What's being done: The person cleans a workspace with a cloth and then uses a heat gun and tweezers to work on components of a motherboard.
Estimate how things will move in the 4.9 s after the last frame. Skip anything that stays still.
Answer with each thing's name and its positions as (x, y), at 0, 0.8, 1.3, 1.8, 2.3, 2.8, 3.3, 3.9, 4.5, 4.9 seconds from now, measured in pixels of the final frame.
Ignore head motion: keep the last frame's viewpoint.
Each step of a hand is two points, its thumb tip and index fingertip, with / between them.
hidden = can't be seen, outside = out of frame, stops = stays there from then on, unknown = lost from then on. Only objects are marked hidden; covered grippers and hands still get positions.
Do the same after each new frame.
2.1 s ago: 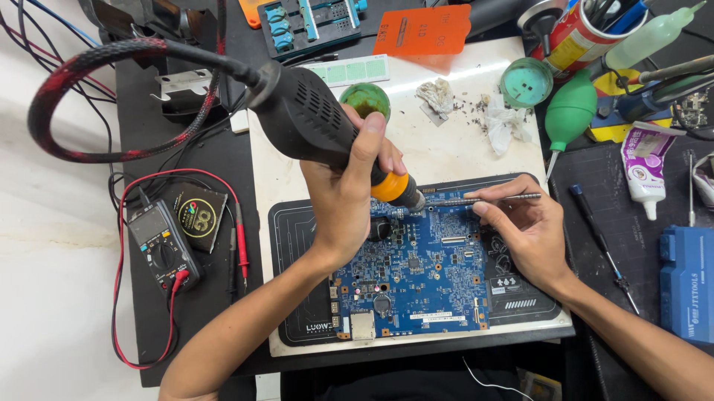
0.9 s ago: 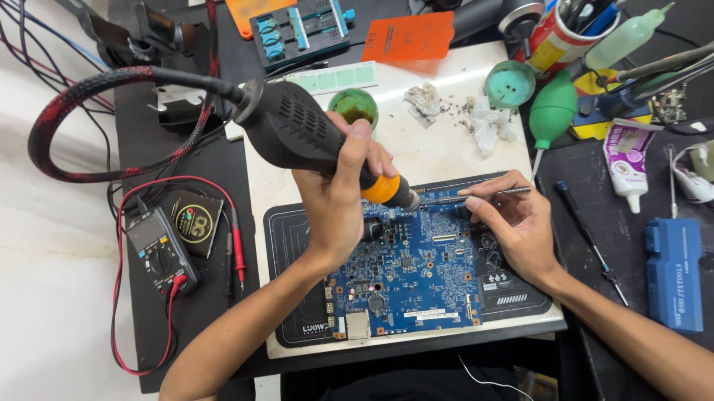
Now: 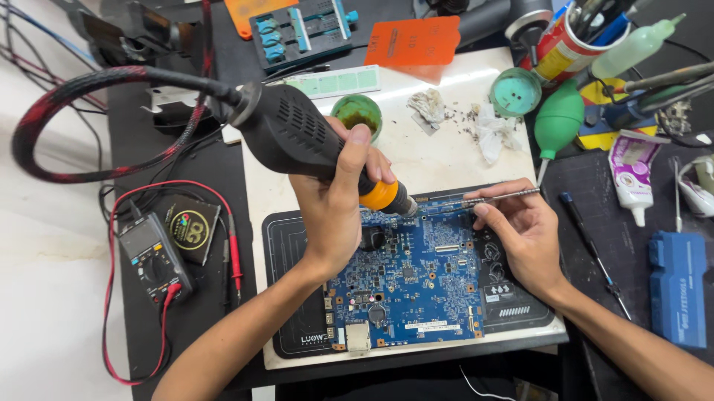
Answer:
black heat gun with orange collar: (306, 140) (305, 145) (312, 146) (310, 149) (307, 146) (312, 148) (310, 149) (304, 151) stops
metal tweezers: (486, 199) (481, 199) (481, 197) (481, 197) (482, 198) (482, 198) (617, 125) (588, 80) stops
left hand: (360, 135)/(358, 148) (361, 143)/(358, 155) (369, 143)/(364, 159) (367, 145)/(361, 157) (365, 143)/(363, 158) (373, 148)/(363, 155) (369, 145)/(359, 145) (360, 144)/(350, 144) stops
right hand: (481, 209)/(484, 195) (478, 209)/(483, 195) (479, 206)/(483, 193) (479, 206)/(482, 193) (480, 206)/(483, 194) (479, 207)/(483, 194) (583, 129)/(605, 123) (575, 83)/(591, 79) stops

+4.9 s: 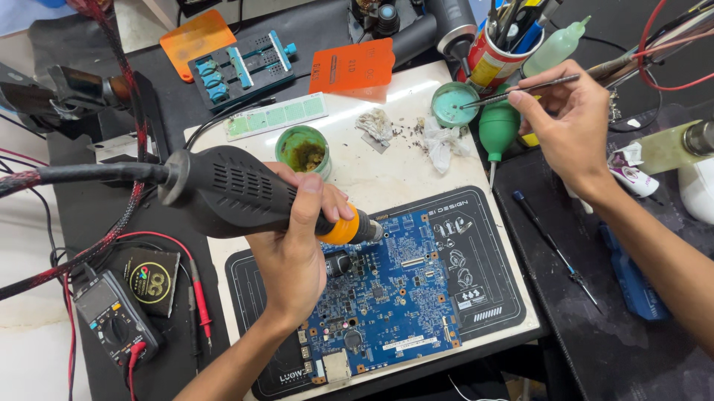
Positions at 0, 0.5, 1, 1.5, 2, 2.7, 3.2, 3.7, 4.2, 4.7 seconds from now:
black heat gun with orange collar: (254, 197) (256, 197) (251, 196) (231, 199) (288, 150) (304, 127) (296, 129) (282, 137) (271, 139) (259, 141)
metal tweezers: (521, 91) (530, 91) (520, 110) (479, 158) (476, 150) (464, 147) (462, 148) (458, 150) (458, 150) (462, 143)
round teal lid holding tiny components: (455, 105) (455, 105) (457, 107) (412, 153) (396, 170) stops
left hand: (311, 183)/(302, 184) (310, 182)/(303, 181) (308, 181)/(301, 181) (294, 181)/(287, 188) (340, 150)/(352, 149) (347, 138)/(364, 133) (337, 135)/(354, 133) (325, 140)/(340, 138) (323, 146)/(333, 141) (308, 145)/(313, 137)
right hand: (512, 95)/(525, 87) (519, 95)/(533, 91) (515, 118)/(518, 106) (478, 167)/(474, 153) (469, 164)/(472, 149) (458, 157)/(465, 144) (455, 160)/(460, 145) (451, 160)/(455, 146) (451, 160)/(455, 147) (459, 150)/(465, 138)

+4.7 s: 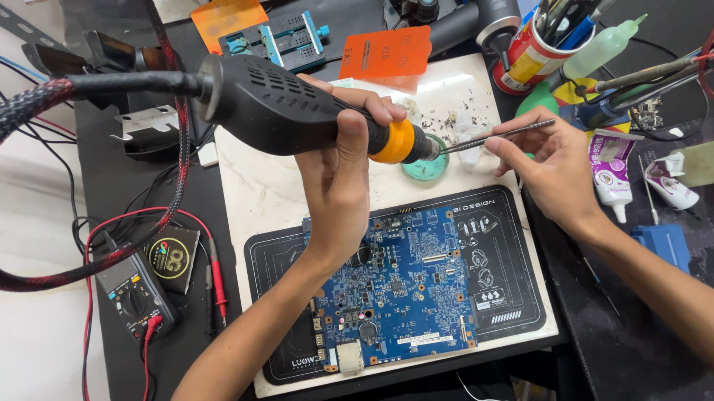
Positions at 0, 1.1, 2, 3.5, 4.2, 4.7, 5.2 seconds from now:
black heat gun with orange collar: (303, 114) (216, 157) (290, 161) (300, 166) (296, 163) (302, 167) (305, 170)
metal tweezers: (495, 137) (454, 211) (475, 201) stops
left hand: (354, 121)/(356, 115) (276, 162)/(277, 148) (346, 170)/(340, 157) (354, 174)/(349, 167) (347, 174)/(344, 163) (353, 178)/(349, 162) (356, 178)/(352, 165)
right hand: (492, 144)/(498, 132) (484, 202)/(469, 212) (480, 204)/(485, 194) stops

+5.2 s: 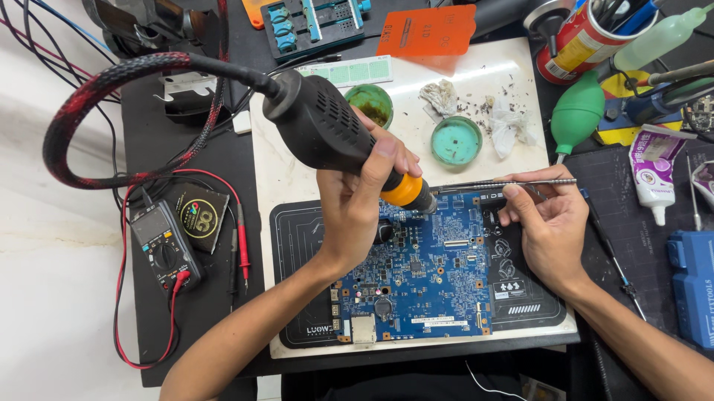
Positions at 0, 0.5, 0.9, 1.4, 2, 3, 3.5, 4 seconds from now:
metal tweezers: (508, 184) (508, 185) (508, 185) (507, 184) (507, 185) (494, 195) (499, 191) (499, 197)
right hand: (512, 189)/(519, 178) (512, 190)/(519, 179) (511, 191)/(519, 179) (511, 191)/(519, 179) (510, 191)/(518, 181) (493, 203)/(500, 189) (500, 199)/(508, 186) (496, 206)/(507, 193)

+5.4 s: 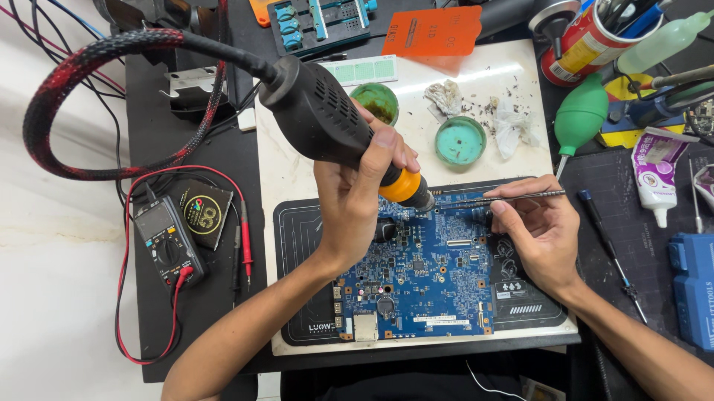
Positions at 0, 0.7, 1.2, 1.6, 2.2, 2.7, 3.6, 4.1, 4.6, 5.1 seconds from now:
black heat gun with orange collar: (330, 124) (324, 107) (365, 84) (353, 83) (370, 86) (355, 79) (279, 110) (319, 130) (326, 132) (326, 130)
metal tweezers: (500, 199) (547, 161) (527, 142) (526, 139) (523, 139) (523, 141) (502, 188) (497, 201) stops
left hand: (384, 141)/(380, 126) (372, 116)/(369, 107) (400, 90)/(391, 63) (394, 93)/(387, 69) (416, 96)/(426, 89) (400, 91)/(409, 83) (340, 132)/(342, 114) (370, 150)/(369, 132) stops
right hand: (497, 207)/(509, 194) (541, 168)/(557, 159) (526, 146)/(538, 135) (522, 144)/(532, 134) (519, 144)/(530, 134) (519, 145)/(531, 136) (500, 195)/(507, 184) (491, 210)/(499, 197) stops

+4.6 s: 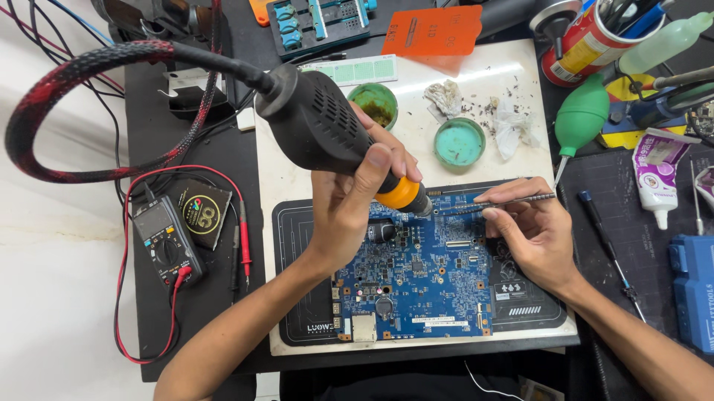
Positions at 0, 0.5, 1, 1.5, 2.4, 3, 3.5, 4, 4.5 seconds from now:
metal tweezers: (496, 204) (498, 203) (512, 193) (514, 189) (513, 187) stops
right hand: (490, 212)/(498, 199) (490, 212)/(499, 199) (508, 200)/(522, 185) (515, 196)/(527, 183) (513, 194)/(525, 181) stops

